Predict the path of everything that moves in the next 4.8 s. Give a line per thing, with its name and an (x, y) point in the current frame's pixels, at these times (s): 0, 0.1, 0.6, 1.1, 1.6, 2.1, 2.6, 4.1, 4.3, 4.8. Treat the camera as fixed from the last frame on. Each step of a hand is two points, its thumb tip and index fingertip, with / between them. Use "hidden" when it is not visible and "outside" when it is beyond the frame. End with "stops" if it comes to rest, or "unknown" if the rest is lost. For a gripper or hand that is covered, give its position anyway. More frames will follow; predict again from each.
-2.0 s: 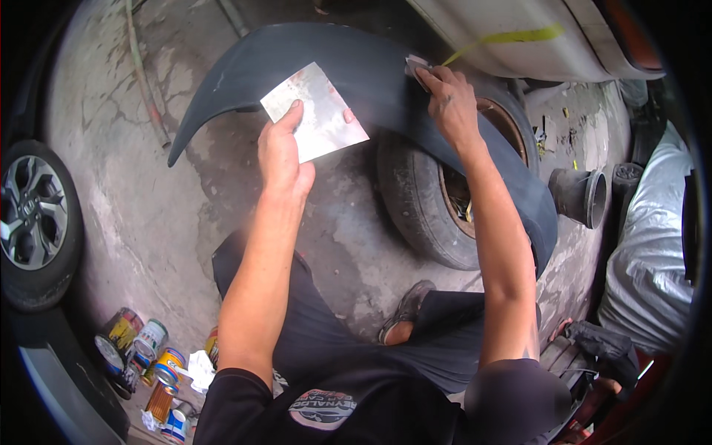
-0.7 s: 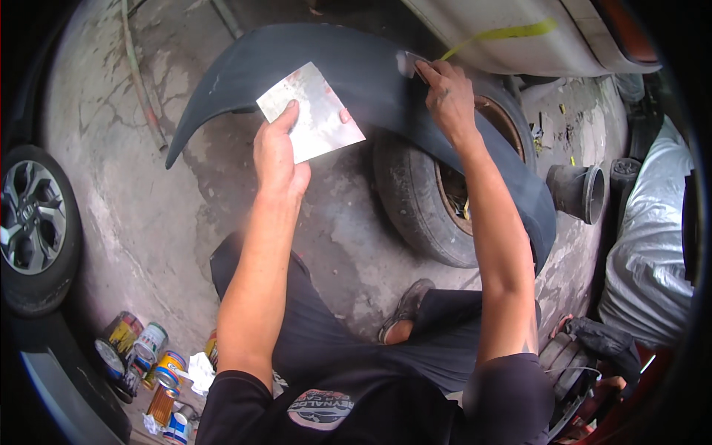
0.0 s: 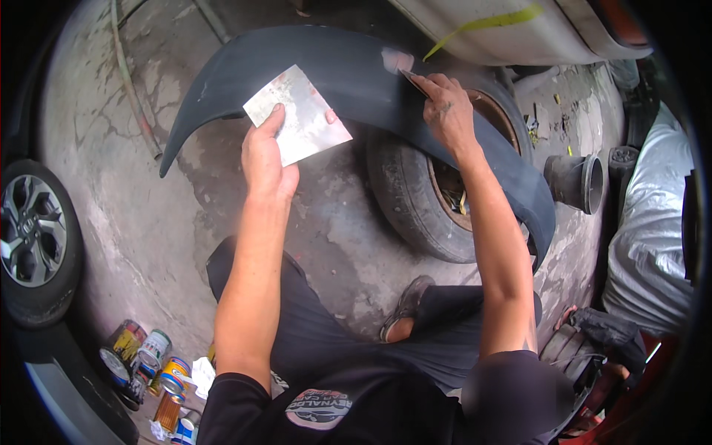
shiny metal putty plate: (297, 116) (296, 115) (298, 114) (297, 114) (244, 118) (241, 112) (238, 113) (234, 115) stops
metal putty spreader: (417, 82) (409, 91) (401, 76) (423, 61) (356, 93) (321, 81) (316, 103) (314, 111) (314, 98) (334, 110)
left hand: (281, 106)/(283, 97) (280, 106)/(283, 97) (282, 105)/(286, 96) (281, 105)/(284, 95) (223, 115)/(226, 102) (219, 113)/(222, 103) stops
right hand: (432, 98)/(415, 76) (429, 102)/(410, 81) (416, 87)/(399, 71) (438, 77)/(423, 56) (385, 107)/(363, 89) (342, 92)/(321, 77) (330, 117)/(313, 98) (309, 126)/(295, 106) (317, 118)/(301, 96) (353, 127)/(322, 112)

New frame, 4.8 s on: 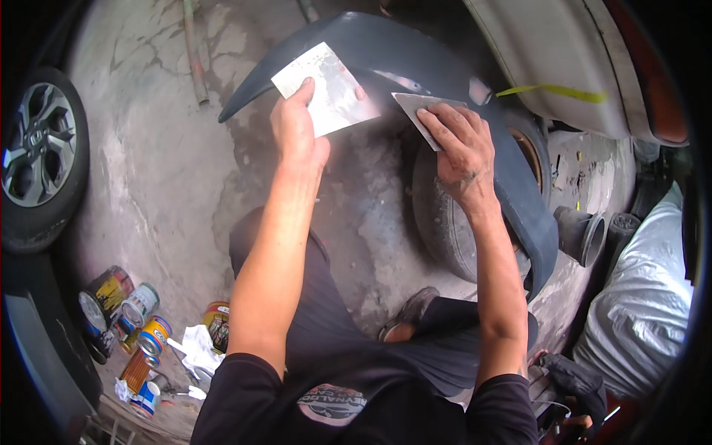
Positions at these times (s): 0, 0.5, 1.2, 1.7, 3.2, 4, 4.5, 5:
shiny metal putty plate: (326, 90) (331, 88) (328, 84) (325, 85) (317, 84) (311, 83) (305, 85) (303, 85)
metal putty spreader: (431, 117) (405, 130) (412, 92) (409, 89) (414, 92) (413, 92) (419, 97) (411, 120)
left hand: (308, 78)/(313, 71) (316, 76)/(320, 64) (310, 75)/(310, 70) (307, 75)/(309, 68) (296, 78)/(302, 70) (289, 77)/(292, 70) (283, 77)/(286, 70) (279, 78)/(286, 71)
right hand: (440, 137)/(422, 115) (427, 148)/(402, 129) (428, 112)/(412, 89) (423, 108)/(408, 87) (427, 110)/(412, 88) (419, 112)/(406, 88) (427, 113)/(416, 90) (415, 135)/(402, 113)

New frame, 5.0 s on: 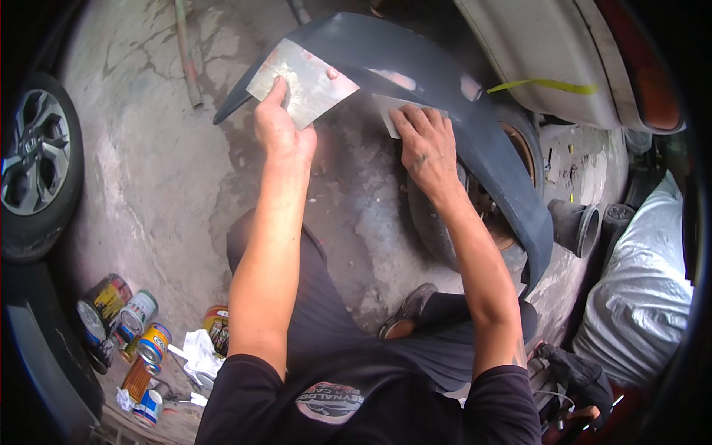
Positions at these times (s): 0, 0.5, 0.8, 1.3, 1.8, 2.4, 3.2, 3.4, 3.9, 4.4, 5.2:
shiny metal putty plate: (299, 85) (303, 83) (302, 84) (301, 84) (302, 83) (302, 83) (340, 87) (346, 89) (320, 91) stops
metal putty spreader: (407, 117) (409, 97) (409, 107) (409, 112) (412, 100) (411, 104) (440, 122) (426, 118) (415, 82) (404, 100) (421, 142)
left hand: (277, 78)/(283, 70) (279, 76)/(284, 70) (280, 76)/(284, 70) (280, 77)/(283, 70) (279, 77)/(285, 70) (282, 77)/(285, 70) (319, 75)/(325, 67) (330, 76)/(334, 67) (303, 79)/(303, 76) (304, 75)/(309, 69) (301, 76)/(303, 71)
right hand: (410, 132)/(398, 110) (408, 116)/(395, 93) (411, 124)/(400, 101) (407, 127)/(396, 106) (409, 117)/(399, 95) (412, 120)/(398, 99) (451, 144)/(435, 120) (441, 143)/(416, 124) (436, 99)/(418, 79) (420, 116)/(404, 98) (444, 165)/(429, 140)

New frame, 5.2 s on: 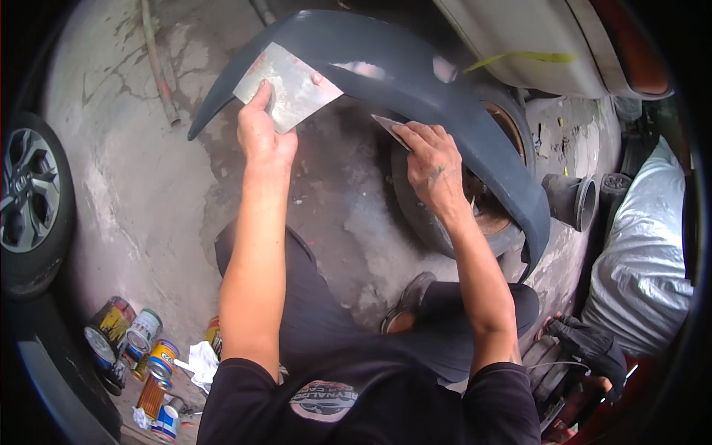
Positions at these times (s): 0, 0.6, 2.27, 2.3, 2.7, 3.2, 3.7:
shiny metal putty plate: (286, 88) (344, 113) (354, 108) (353, 107) (353, 109) (373, 126) (377, 121)
metal putty spreader: (394, 131) (476, 168) (435, 149) (436, 151) (486, 151) (505, 148) (493, 144)
left hand: (264, 82)/(267, 76) (334, 99)/(332, 96) (342, 95)/(343, 89) (341, 95)/(341, 89) (345, 94)/(342, 89) (366, 110)/(364, 106) (370, 106)/(368, 100)
right hand: (421, 151)/(402, 128) (481, 171)/(472, 158) (423, 159)/(424, 135) (423, 163)/(424, 139) (489, 168)/(489, 149) (509, 166)/(508, 146) (495, 161)/(493, 142)

